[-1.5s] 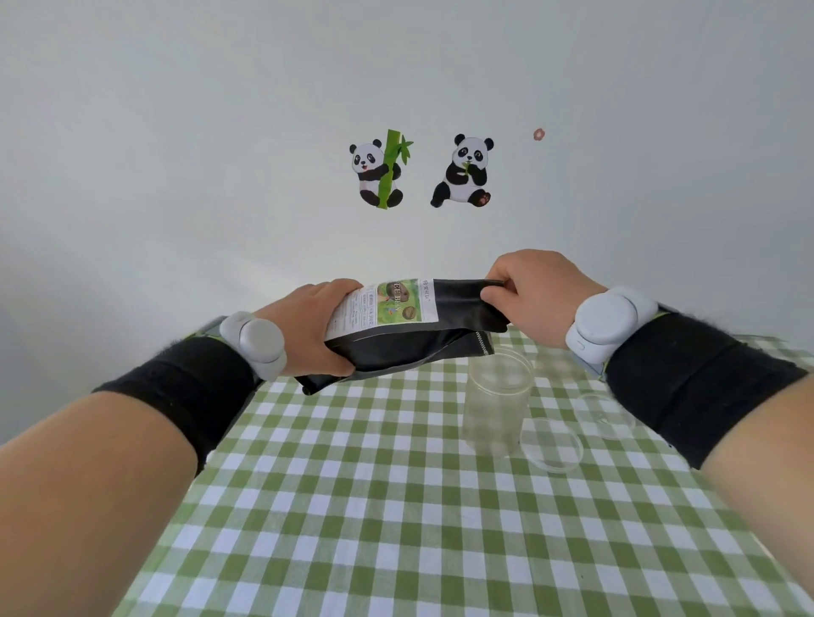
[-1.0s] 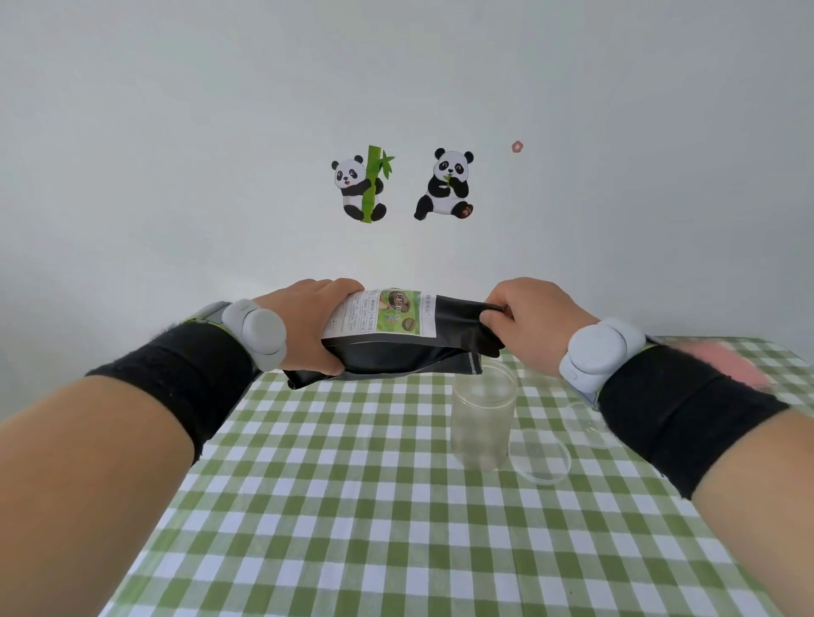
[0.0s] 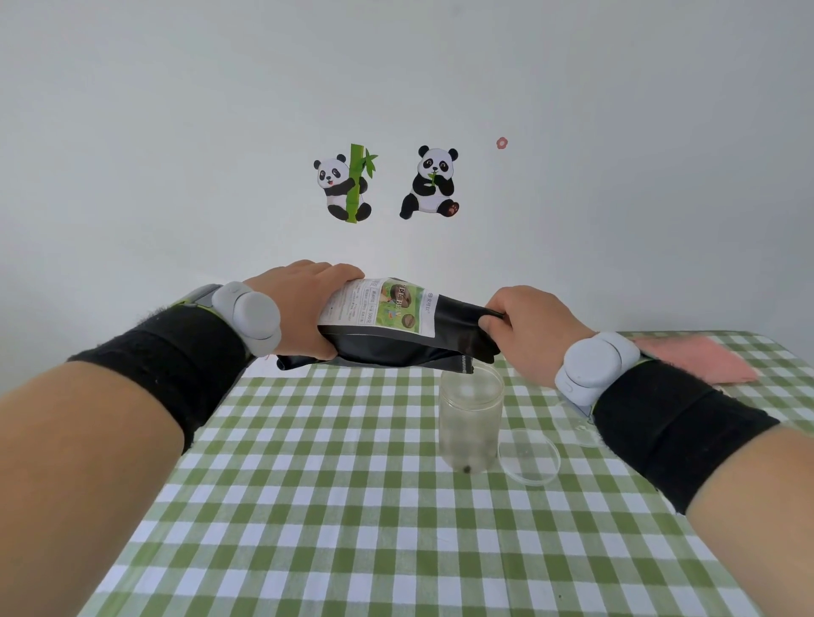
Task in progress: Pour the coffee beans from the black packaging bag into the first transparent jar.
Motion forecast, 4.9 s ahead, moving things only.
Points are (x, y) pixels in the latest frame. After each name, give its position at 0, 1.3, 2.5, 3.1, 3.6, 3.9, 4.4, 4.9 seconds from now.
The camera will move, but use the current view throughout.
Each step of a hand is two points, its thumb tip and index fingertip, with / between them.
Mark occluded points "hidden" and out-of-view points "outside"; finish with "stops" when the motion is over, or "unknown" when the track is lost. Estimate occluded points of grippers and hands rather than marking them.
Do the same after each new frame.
left hand: (341, 345)/(364, 271) (341, 343)/(367, 272) (344, 336)/(373, 270) (348, 335)/(376, 268) (347, 332)/(375, 265) (348, 331)/(376, 266) stops
right hand: (486, 313)/(493, 330) (486, 324)/(490, 338) (491, 331)/(495, 342) (491, 331)/(497, 344) (490, 332)/(494, 346) (491, 335)/(497, 349) stops

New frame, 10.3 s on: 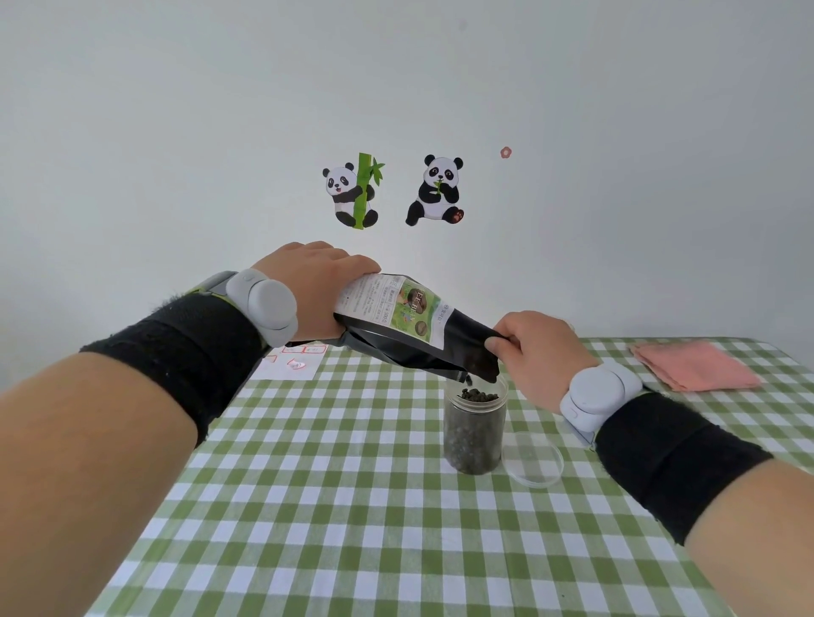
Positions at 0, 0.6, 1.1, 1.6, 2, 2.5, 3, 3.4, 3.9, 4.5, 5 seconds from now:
left hand: (357, 323)/(381, 260) (360, 322)/(383, 263) (362, 321)/(384, 264) (363, 319)/(384, 265) (365, 323)/(385, 266) (365, 322)/(382, 265) (361, 319)/(382, 265) (361, 313)/(382, 262) (360, 312)/(381, 262) (368, 315)/(388, 265) (352, 307)/(373, 262)
right hand: (491, 336)/(497, 349) (494, 336)/(498, 351) (494, 338)/(501, 355) (493, 340)/(501, 355) (494, 340)/(502, 353) (492, 338)/(497, 352) (492, 339)/(498, 352) (492, 335)/(498, 347) (491, 331)/(495, 341) (496, 335)/(499, 344) (484, 326)/(486, 334)

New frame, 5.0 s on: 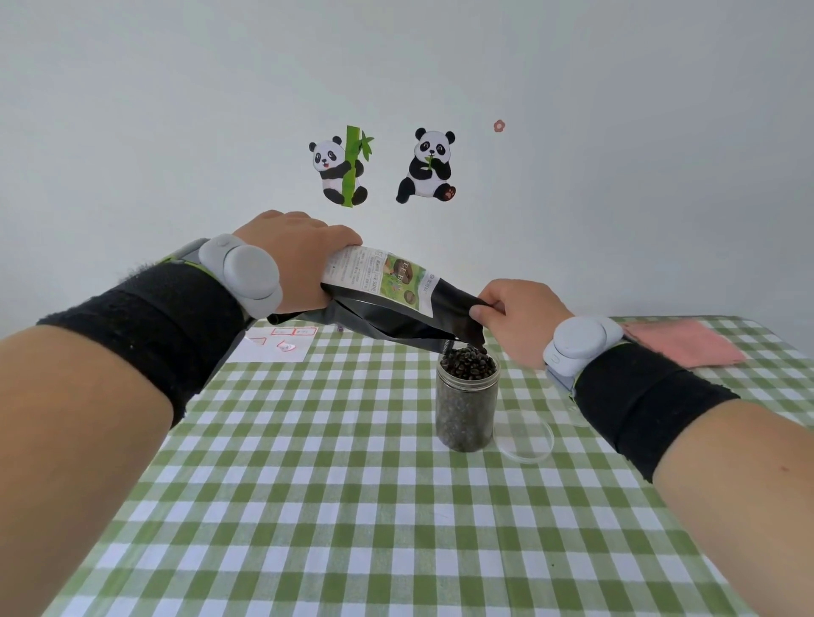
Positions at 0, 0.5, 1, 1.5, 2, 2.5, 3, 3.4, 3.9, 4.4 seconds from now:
black coffee bean bag: (384, 295) (390, 296) (393, 300) (393, 301) (389, 300) (379, 302) (378, 310) (377, 327) (352, 377) (350, 391)
left hand: (341, 285)/(362, 239) (347, 287)/(368, 239) (349, 288)/(370, 241) (348, 292)/(370, 244) (348, 293)/(366, 244) (337, 291)/(356, 246) (330, 308)/(346, 263) (331, 341)/(335, 292) (311, 369)/(312, 328) (344, 333)/(347, 324)
right hand: (476, 304)/(478, 313) (478, 310)/(484, 322) (484, 310)/(488, 320) (487, 311)/(489, 320) (483, 309)/(487, 319) (476, 300)/(479, 311) (472, 286)/(473, 293) (461, 276)/(463, 286) (383, 290)/(411, 297) (346, 278)/(388, 283)

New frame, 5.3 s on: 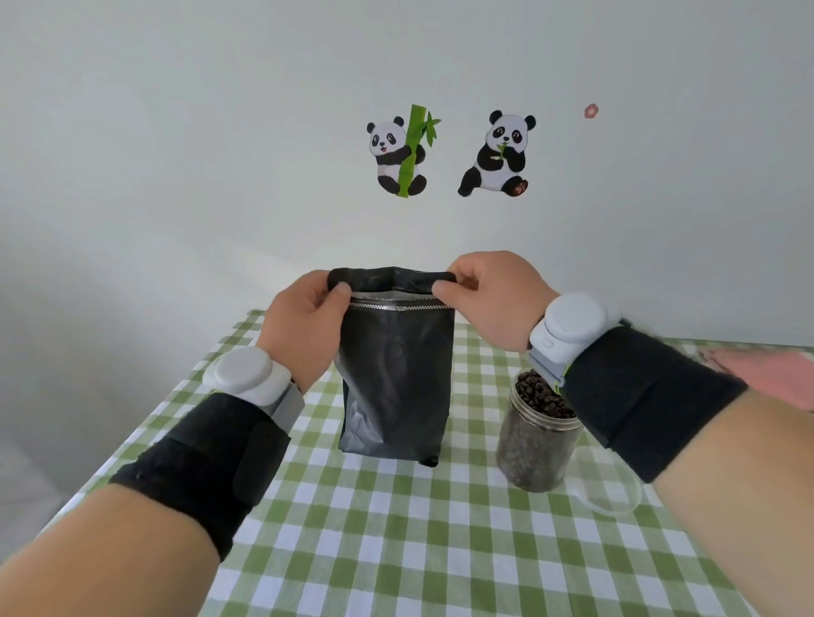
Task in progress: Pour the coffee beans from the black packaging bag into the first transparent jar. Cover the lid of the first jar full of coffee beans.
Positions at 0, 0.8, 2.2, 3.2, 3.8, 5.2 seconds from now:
black coffee bean bag: (396, 365) (379, 365) stops
left hand: (340, 283)/(361, 287) (357, 423)/(348, 425) (516, 411)/(493, 369) (514, 429)/(507, 393) (512, 435)/(506, 396) (517, 465)/(509, 401)
right hand: (437, 280)/(453, 298) (388, 277)/(395, 289) (566, 437)/(576, 379) (546, 450)/(557, 387) (548, 456)/(561, 391) (552, 466)/(564, 398)

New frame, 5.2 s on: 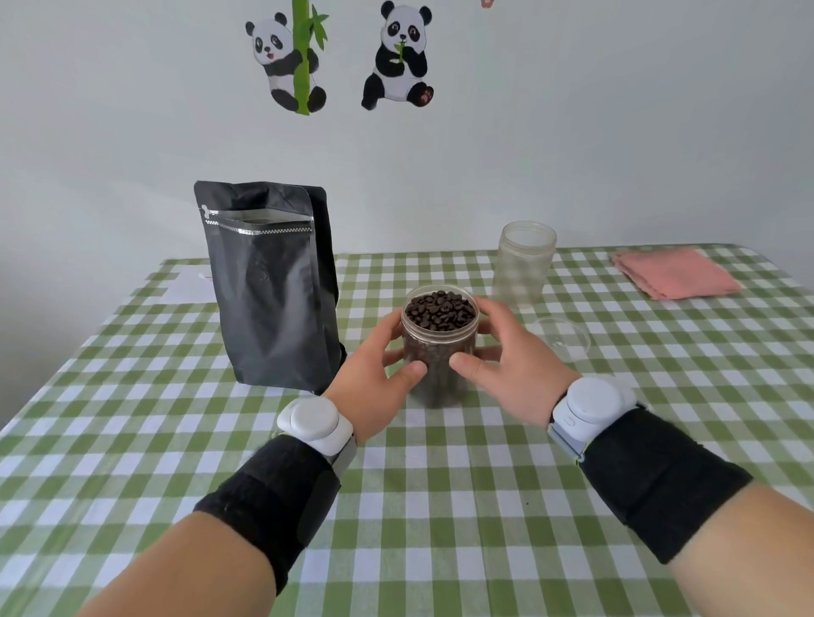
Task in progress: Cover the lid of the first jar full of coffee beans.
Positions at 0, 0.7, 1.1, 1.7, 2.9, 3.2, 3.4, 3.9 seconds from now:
clear round jar lid: (502, 376) (502, 376) (502, 376) (525, 314) (428, 315) stops
left hand: (420, 364)/(412, 308) (424, 371)/(404, 309) (447, 407)/(401, 331) (450, 405)/(414, 362) stops
right hand: (448, 358)/(460, 297) (447, 361)/(464, 299) (473, 394)/(478, 318) (492, 317)/(524, 268) (422, 338)/(454, 313) (425, 341)/(457, 307) (430, 339)/(459, 308) (434, 334)/(467, 303)

